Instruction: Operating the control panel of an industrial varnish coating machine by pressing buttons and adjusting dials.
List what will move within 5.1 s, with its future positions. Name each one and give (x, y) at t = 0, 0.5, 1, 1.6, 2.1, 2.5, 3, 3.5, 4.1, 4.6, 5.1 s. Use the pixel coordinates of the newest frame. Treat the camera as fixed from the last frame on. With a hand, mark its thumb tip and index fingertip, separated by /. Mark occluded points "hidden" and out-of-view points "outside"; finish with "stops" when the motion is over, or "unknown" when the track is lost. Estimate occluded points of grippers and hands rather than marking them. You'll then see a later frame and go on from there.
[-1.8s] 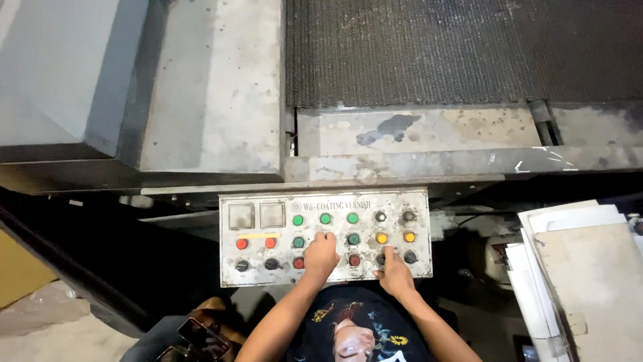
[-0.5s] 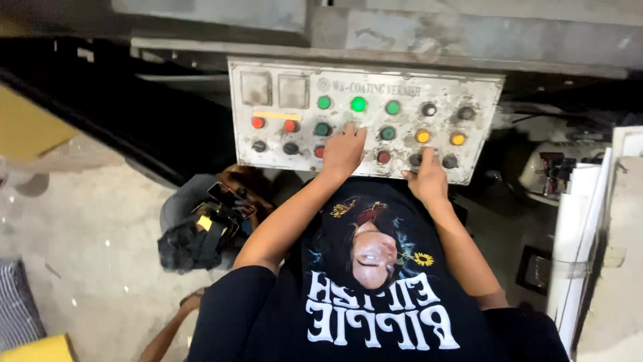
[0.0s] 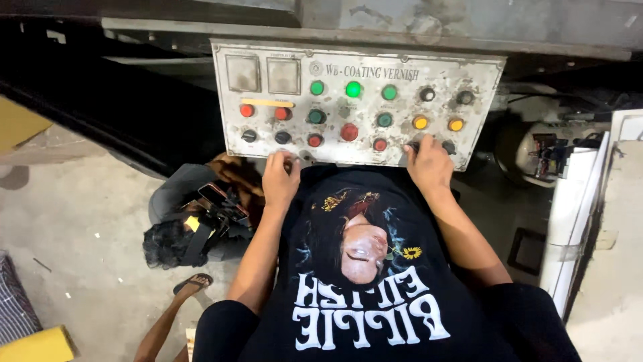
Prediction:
black rotary selector switch: (282, 137) (282, 137) (282, 137) (282, 137) (282, 137) (282, 137) (282, 137) (282, 137) (291, 143) (288, 146) (286, 152)
black rotary selector switch: (413, 147) (415, 142) (409, 140) (411, 141) (406, 144) (392, 157) (406, 155) (412, 149) (421, 153) (412, 155) (412, 155)
left hand: (299, 162)/(292, 159) (296, 154)/(288, 158) (296, 151)/(287, 154) (293, 143)/(289, 152) (346, 156)/(344, 125) (338, 157)/(339, 137) (326, 160)/(325, 162) (290, 151)/(289, 159) (296, 146)/(295, 155) (293, 146)/(293, 158) (289, 150)/(290, 165)
right hand: (405, 148)/(424, 149) (411, 141)/(422, 152) (411, 139)/(420, 150) (414, 139)/(420, 146) (412, 140)/(420, 148) (407, 146)/(417, 152) (419, 146)/(428, 147) (420, 143)/(425, 148) (422, 149)/(433, 165) (412, 168)/(429, 173) (412, 172)/(428, 174)

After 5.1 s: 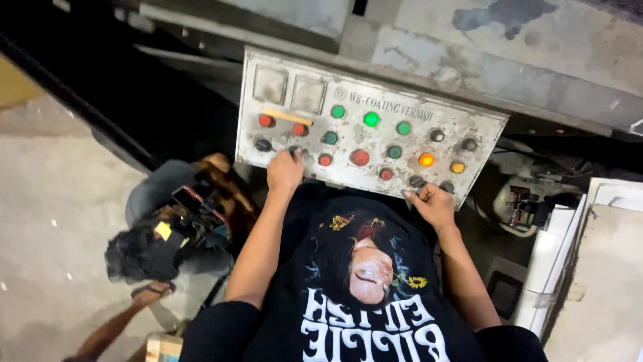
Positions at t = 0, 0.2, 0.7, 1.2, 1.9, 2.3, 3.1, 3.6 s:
black rotary selector switch: (294, 152) (288, 157) (283, 150) (291, 147) (290, 148) (291, 151) (285, 167) (282, 170)
left hand: (297, 150)/(293, 165) (288, 154)/(288, 172) (292, 148)/(293, 169) (299, 143)/(291, 157) (296, 143)/(290, 160) (300, 145)/(290, 161) (293, 161)/(287, 177) (290, 166)/(283, 181)

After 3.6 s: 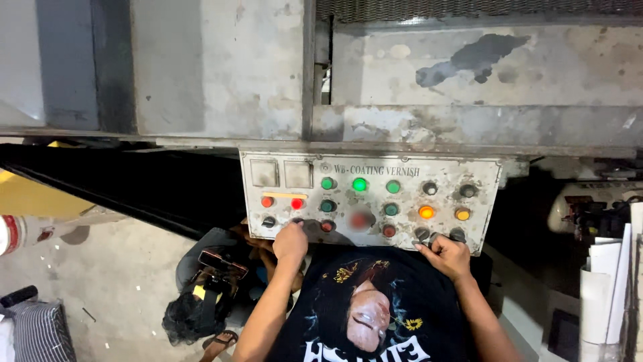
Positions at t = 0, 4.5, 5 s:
black rotary selector switch: (268, 221) hidden (319, 169)
black rotary selector switch: (297, 222) hidden (344, 185)
left hand: (301, 221)/(297, 233) (295, 185)/(291, 187) (318, 173)/(313, 177)

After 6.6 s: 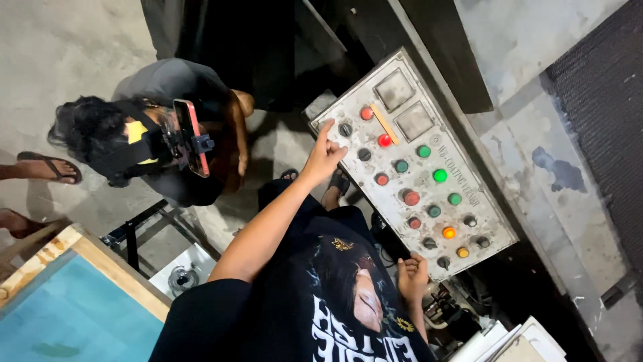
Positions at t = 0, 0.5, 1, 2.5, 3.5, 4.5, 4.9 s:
black rotary selector switch: (345, 129) (347, 128) (345, 130) (344, 132) (366, 139) (368, 126) (368, 127)
left hand: (347, 157)/(337, 123) (347, 135)/(336, 135) (343, 137)/(340, 136) (345, 141)/(341, 129) (370, 147)/(367, 135) (370, 135)/(365, 125) (373, 136)/(367, 123)
right hand: (401, 261)/(412, 255) (401, 262)/(412, 257) (401, 274)/(411, 268) (403, 271)/(408, 271) (404, 294)/(407, 297) (383, 251)/(407, 228) (391, 242)/(416, 215)

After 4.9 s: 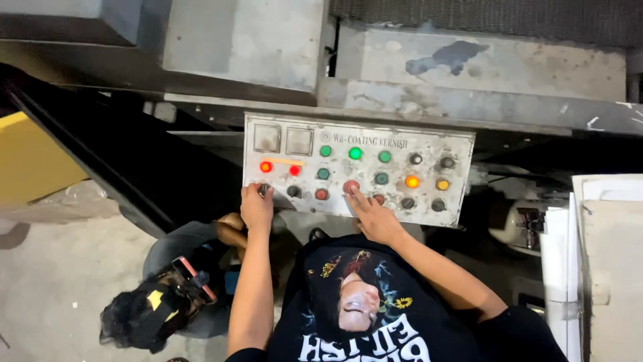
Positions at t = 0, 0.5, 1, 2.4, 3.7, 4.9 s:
black rotary selector switch: (263, 189) (262, 189) (262, 186) (266, 175) (271, 184) (271, 184)
left hand: (271, 190)/(260, 188) (271, 189)/(259, 188) (271, 187)/(259, 187) (279, 175)/(277, 188) (289, 203)/(291, 217) (311, 203)/(292, 185)
right hand: (362, 226)/(349, 194) (364, 225)/(352, 191) (375, 207)/(372, 187) (406, 197)/(418, 191) (363, 202)/(356, 176) (332, 165)/(351, 120)

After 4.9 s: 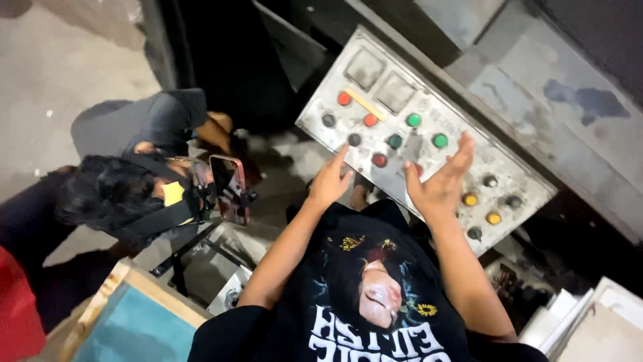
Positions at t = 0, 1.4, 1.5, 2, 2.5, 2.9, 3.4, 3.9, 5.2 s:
left hand: (351, 175)/(347, 145) (353, 154)/(349, 147) (353, 153)/(348, 146) (354, 155)/(348, 149) (354, 159)/(348, 152) (352, 160)/(347, 152) (351, 156)/(346, 149) (352, 155)/(346, 149) (325, 160)/(322, 175)
right hand: (405, 163)/(469, 140) (394, 184)/(414, 170) (392, 183)/(411, 177) (390, 189)/(410, 181) (384, 195)/(408, 172) (396, 198)/(410, 167) (398, 197)/(399, 195) (396, 200)/(397, 200) (407, 220)/(407, 215)

